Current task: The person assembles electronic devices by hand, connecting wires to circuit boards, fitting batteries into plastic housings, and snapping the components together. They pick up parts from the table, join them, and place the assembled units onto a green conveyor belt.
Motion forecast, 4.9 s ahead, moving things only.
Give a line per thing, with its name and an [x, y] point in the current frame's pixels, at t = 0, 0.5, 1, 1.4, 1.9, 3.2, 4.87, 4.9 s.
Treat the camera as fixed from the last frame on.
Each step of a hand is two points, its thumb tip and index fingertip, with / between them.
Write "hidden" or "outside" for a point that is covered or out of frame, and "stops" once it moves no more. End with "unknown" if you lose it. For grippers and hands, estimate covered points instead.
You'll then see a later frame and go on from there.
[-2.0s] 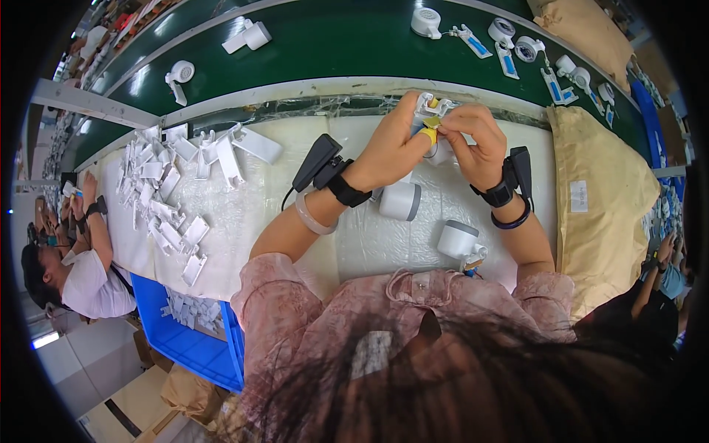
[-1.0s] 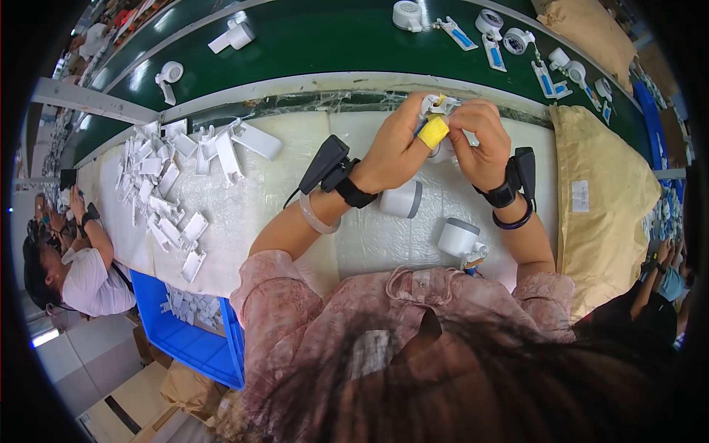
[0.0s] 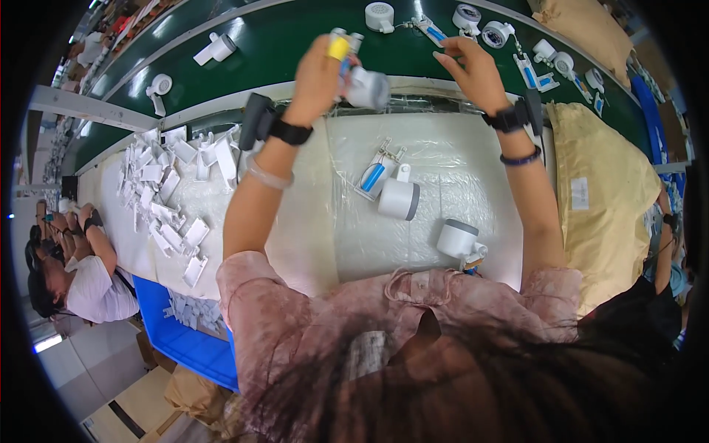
white handheld fan assembly with blue battery: [354, 71] [193, 65] stops
white handheld fan assembly with blue battery: [405, 24] [399, 29] [396, 68] [413, 136] [417, 134] [430, 121] stops
left hand: [341, 51]/[350, 46] [379, 65]/[378, 61] [404, 81]/[412, 79] [415, 144]/[436, 139] [376, 122]/[376, 102] [425, 132]/[433, 103] [431, 134]/[436, 110] [430, 133]/[436, 110]
right hand: [442, 58]/[446, 45] [425, 55]/[434, 41] [435, 89]/[425, 64] [416, 132]/[408, 111] [430, 144]/[431, 137] [445, 128]/[445, 119] stops

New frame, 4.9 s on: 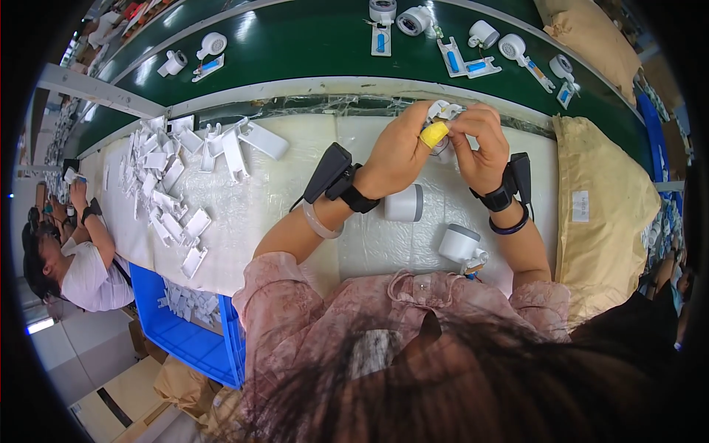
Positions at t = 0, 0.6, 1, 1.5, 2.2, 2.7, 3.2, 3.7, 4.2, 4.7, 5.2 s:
white handheld fan assembly with blue battery: [441, 125] [360, 69] [190, 70] stops
white handheld fan assembly with blue battery: [382, 25] [382, 25] [382, 25] [356, 17] [409, 154] [436, 115] [430, 106] [435, 110] stops
left hand: [434, 135]/[440, 113] [336, 53]/[343, 48] [359, 40]/[337, 35] [364, 39]/[341, 27] [368, 163]/[406, 145] [407, 106]/[412, 85] [417, 106]/[426, 99] [417, 115]/[433, 96] [424, 124]/[435, 102] [426, 124]/[438, 100] [430, 119]/[435, 99]
right hand: [450, 131]/[452, 124] [433, 112]/[433, 103] [421, 104]/[418, 95] [431, 109]/[426, 99] [423, 152]/[412, 129] [432, 134]/[426, 129] [446, 112]/[450, 106] [447, 120]/[449, 112] [446, 122]/[448, 114] stops

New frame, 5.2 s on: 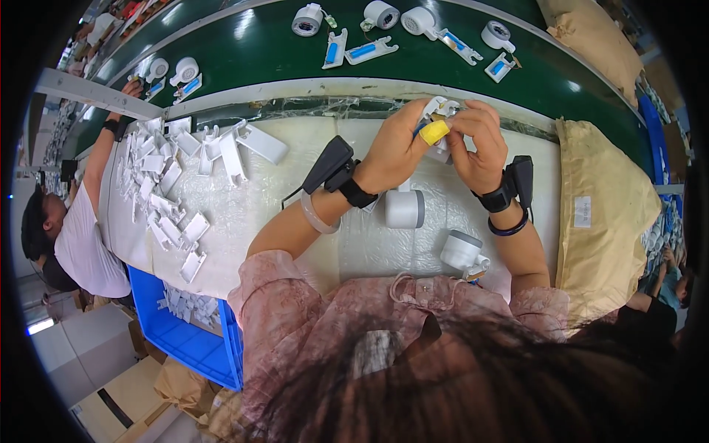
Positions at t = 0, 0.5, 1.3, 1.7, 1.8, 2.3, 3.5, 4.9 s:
white handheld fan assembly with blue battery: [439, 125] [412, 108] [226, 56] stops
white handheld fan assembly with blue battery: [322, 35] [322, 35] [301, 36] [383, 64] [392, 78] [419, 146] [427, 119] [435, 123]
left hand: [435, 125]/[441, 104] [395, 89]/[407, 84] [331, 45]/[313, 47] [402, 83]/[398, 68] [405, 89]/[408, 77] [415, 143]/[421, 136] [420, 111]/[425, 107] [428, 134]/[439, 109]
right hand: [448, 128]/[451, 123] [440, 127]/[443, 116] [432, 131]/[430, 122] [435, 129]/[432, 121] [441, 123]/[438, 111] [434, 141]/[423, 134] [444, 128]/[447, 122] [445, 130]/[448, 124]

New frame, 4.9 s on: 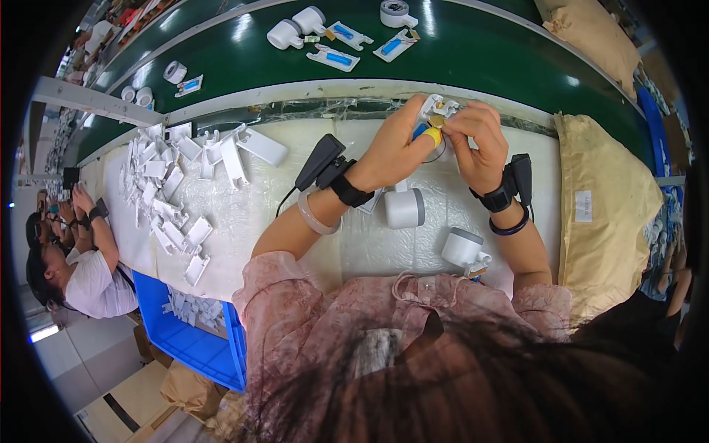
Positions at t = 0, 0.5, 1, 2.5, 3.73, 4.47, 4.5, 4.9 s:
white handheld fan assembly with blue battery: [435, 124] [436, 125] [436, 125] [433, 22] stops
white handheld fan assembly with blue battery: [309, 47] [309, 47] [309, 47] [260, 54] [418, 125] [419, 114] stops
left hand: [429, 134]/[440, 109] [438, 134]/[441, 111] [431, 132]/[437, 111] [257, 44]/[261, 46] [394, 119]/[402, 89] [417, 126]/[420, 103] [417, 127]/[419, 104] [421, 132]/[424, 104]
right hand: [447, 130]/[449, 124] [449, 128]/[451, 123] [447, 129]/[448, 124] [461, 91]/[459, 84] [429, 137]/[423, 129] [437, 120]/[437, 114] stops

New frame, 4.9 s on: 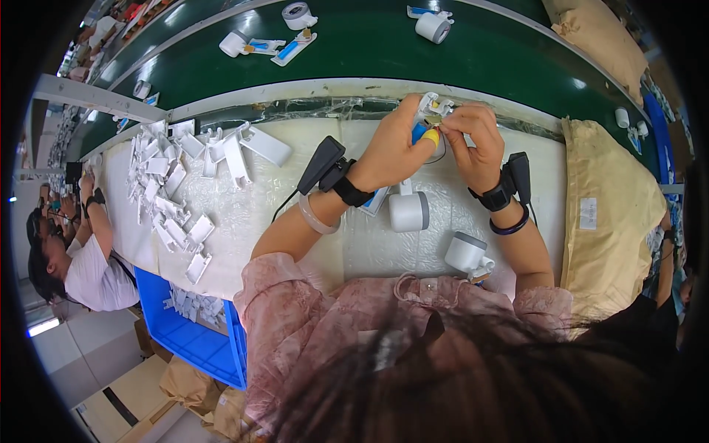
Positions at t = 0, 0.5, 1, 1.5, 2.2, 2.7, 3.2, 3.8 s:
left hand: [429, 135]/[432, 106] [429, 135]/[435, 105] [437, 130]/[437, 109] [435, 125]/[436, 111] [444, 139]/[435, 107] [444, 141]/[439, 106] [434, 138]/[438, 106] [424, 124]/[430, 109]

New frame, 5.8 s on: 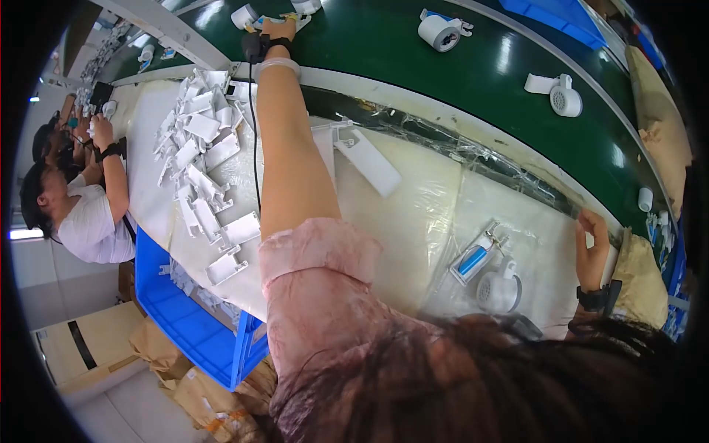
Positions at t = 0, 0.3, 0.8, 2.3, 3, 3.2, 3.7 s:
white handheld fan assembly with blue battery: [257, 20] [242, 26] [444, 89] [597, 355] [601, 314] [594, 317] [599, 329]
white handheld fan assembly with blue battery: [301, 12] [269, 19] [476, 129] [595, 299] stops
left hand: [294, 15]/[266, 18] [255, 14]/[252, 18] [442, 63]/[463, 57] [552, 309]/[578, 260] [564, 267]/[571, 250] [566, 258]/[568, 251] [565, 267]/[572, 251]
right hand: [583, 225]/[587, 210] [575, 221]/[578, 206] [562, 223]/[565, 209] [595, 281]/[587, 284] [571, 268]/[578, 267] [573, 263]/[582, 255] [580, 278]/[586, 275]

